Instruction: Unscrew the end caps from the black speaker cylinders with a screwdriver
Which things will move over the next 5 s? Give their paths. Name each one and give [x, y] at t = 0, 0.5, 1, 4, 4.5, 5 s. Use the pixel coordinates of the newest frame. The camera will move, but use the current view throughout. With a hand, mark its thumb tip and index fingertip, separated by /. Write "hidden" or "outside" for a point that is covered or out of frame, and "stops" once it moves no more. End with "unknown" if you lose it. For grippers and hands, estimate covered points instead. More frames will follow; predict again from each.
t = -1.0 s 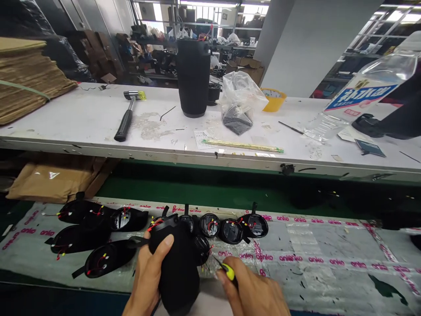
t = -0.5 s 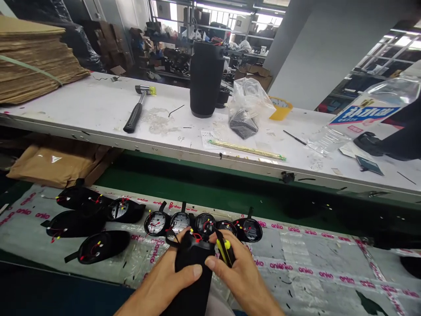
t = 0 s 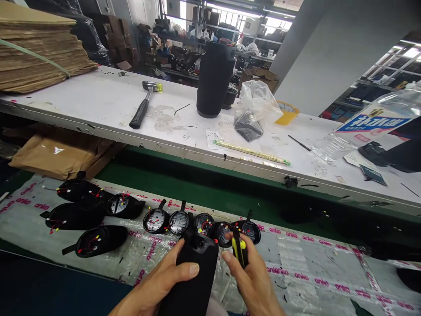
yellow and black screwdriver: [239, 249] [223, 271] [224, 272] hidden hidden [224, 271]
black speaker cylinder: [192, 276] [194, 281] [193, 280] [270, 248] stops
black speaker cylinder: hidden hidden hidden [167, 252] [186, 258] [190, 275]
left hand: [198, 264]/[205, 238] [207, 275]/[204, 238] [205, 273]/[198, 235] [156, 239]/[159, 204] [175, 257]/[187, 218] [201, 273]/[200, 232]
right hand: [228, 253]/[228, 240] [222, 272]/[223, 273] [223, 272]/[223, 275] unknown

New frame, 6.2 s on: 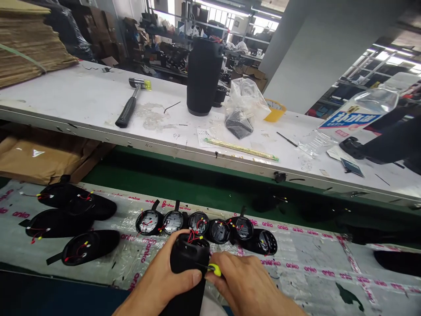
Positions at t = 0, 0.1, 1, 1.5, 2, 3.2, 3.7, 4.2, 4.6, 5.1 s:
yellow and black screwdriver: [215, 269] [217, 264] [212, 268] [212, 264] [222, 256] [210, 263] [211, 262] [211, 266] [209, 267] [220, 255]
left hand: [200, 269]/[193, 232] [201, 269]/[193, 232] [198, 277]/[191, 233] [199, 269]/[191, 231] [187, 259]/[194, 232] [202, 266]/[191, 231] [196, 256]/[193, 229] [202, 270]/[199, 241] [199, 269]/[190, 241] [180, 255]/[185, 232]
right hand: [210, 268]/[213, 268] [212, 263]/[214, 264] [218, 271]/[213, 271] [208, 264]/[209, 263] [223, 261]/[214, 255] [214, 269]/[213, 269] [206, 260]/[211, 263] [211, 271]/[212, 272] [217, 275]/[213, 274] [215, 254]/[216, 261]

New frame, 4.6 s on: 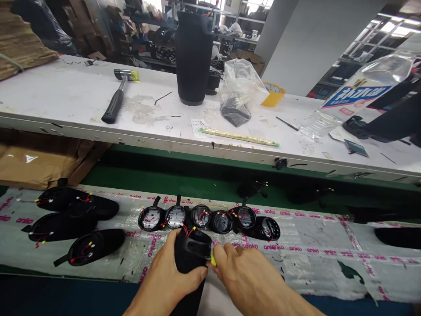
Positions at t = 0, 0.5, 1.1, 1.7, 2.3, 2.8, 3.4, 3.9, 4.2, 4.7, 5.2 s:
yellow and black screwdriver: [213, 259] [222, 247] [214, 254] [217, 259] [224, 247] [210, 255] [211, 260] [212, 254] [212, 256] [216, 255] [205, 256]
black speaker cylinder: [190, 268] [186, 269] [187, 271] [188, 271] [184, 270] [180, 271] [180, 270] [182, 268] [183, 268] [182, 269] [181, 266]
left hand: [202, 262]/[192, 236] [182, 250]/[187, 227] [197, 264]/[200, 229] [204, 269]/[202, 234] [192, 258]/[194, 226] [186, 251]/[184, 221] [195, 256]/[186, 224] [196, 254]/[189, 223] [196, 258]/[185, 224] [182, 252]/[186, 227] [184, 246]/[175, 220]
right hand: [221, 265]/[217, 265] [217, 246]/[220, 253] [212, 257]/[215, 258] [217, 264]/[218, 265] [218, 247]/[216, 252] [208, 259]/[210, 259] [219, 264]/[215, 265] [228, 260]/[218, 255] [219, 261]/[217, 258] [207, 256]/[210, 257] [205, 263]/[203, 262]

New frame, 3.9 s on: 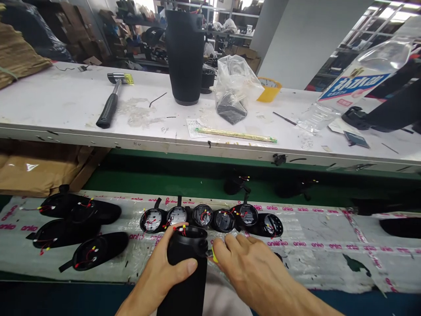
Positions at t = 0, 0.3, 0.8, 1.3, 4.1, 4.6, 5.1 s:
black speaker cylinder: [184, 270] [185, 271] [184, 271] [183, 268] [182, 245] stops
black speaker cylinder: [100, 250] [100, 250] [100, 250] [100, 250] [89, 266] [165, 238] [180, 257]
left hand: [197, 256]/[190, 225] [197, 260]/[186, 226] [183, 255]/[187, 228] [184, 248]/[176, 222] [64, 267]/[48, 240] [138, 242]/[151, 211] [180, 254]/[187, 222]
right hand: [231, 260]/[220, 255] [221, 262]/[219, 259] [208, 258]/[211, 258] [207, 264]/[205, 264] unknown

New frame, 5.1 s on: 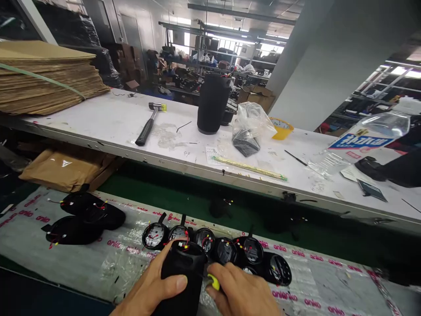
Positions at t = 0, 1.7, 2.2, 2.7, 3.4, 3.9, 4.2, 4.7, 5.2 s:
yellow and black screwdriver: hidden hidden hidden [210, 281] [218, 259] [208, 206] [205, 204] [228, 228] [222, 248]
black speaker cylinder: [182, 279] [186, 274] [180, 274] [171, 284] [105, 260] [157, 270] [155, 266] stops
black speaker cylinder: [220, 207] [220, 207] [220, 207] [220, 207] [220, 207] [197, 203] [195, 204] [164, 228] [169, 277]
left hand: [186, 275]/[194, 242] [185, 252]/[182, 234] [173, 259]/[193, 235] [184, 271]/[179, 237] [117, 271]/[108, 244] [154, 284]/[159, 254] [148, 283]/[145, 258] [155, 234]/[160, 209] [164, 275]/[199, 239]

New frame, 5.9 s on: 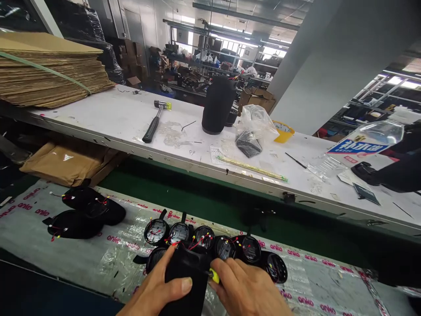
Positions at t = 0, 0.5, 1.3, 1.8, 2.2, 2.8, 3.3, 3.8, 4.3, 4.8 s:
yellow and black screwdriver: [214, 276] [215, 278] [215, 283] [219, 277] [214, 276] [218, 280] [225, 271] [215, 278] stops
left hand: [186, 276]/[183, 243] [189, 278]/[189, 243] [199, 277]/[197, 248] [183, 273]/[193, 251] [192, 280]/[202, 248] [195, 284]/[202, 246] [195, 277]/[199, 244] [203, 285]/[193, 239] [202, 285]/[191, 241] [197, 286]/[187, 239]
right hand: [212, 275]/[213, 272] [210, 280]/[213, 273] [212, 281]/[217, 283] [218, 283]/[213, 275] [210, 277]/[212, 275] [212, 283]/[216, 281] [222, 275]/[220, 276] [212, 281]/[213, 280] [225, 285]/[217, 279] [218, 285]/[216, 286]

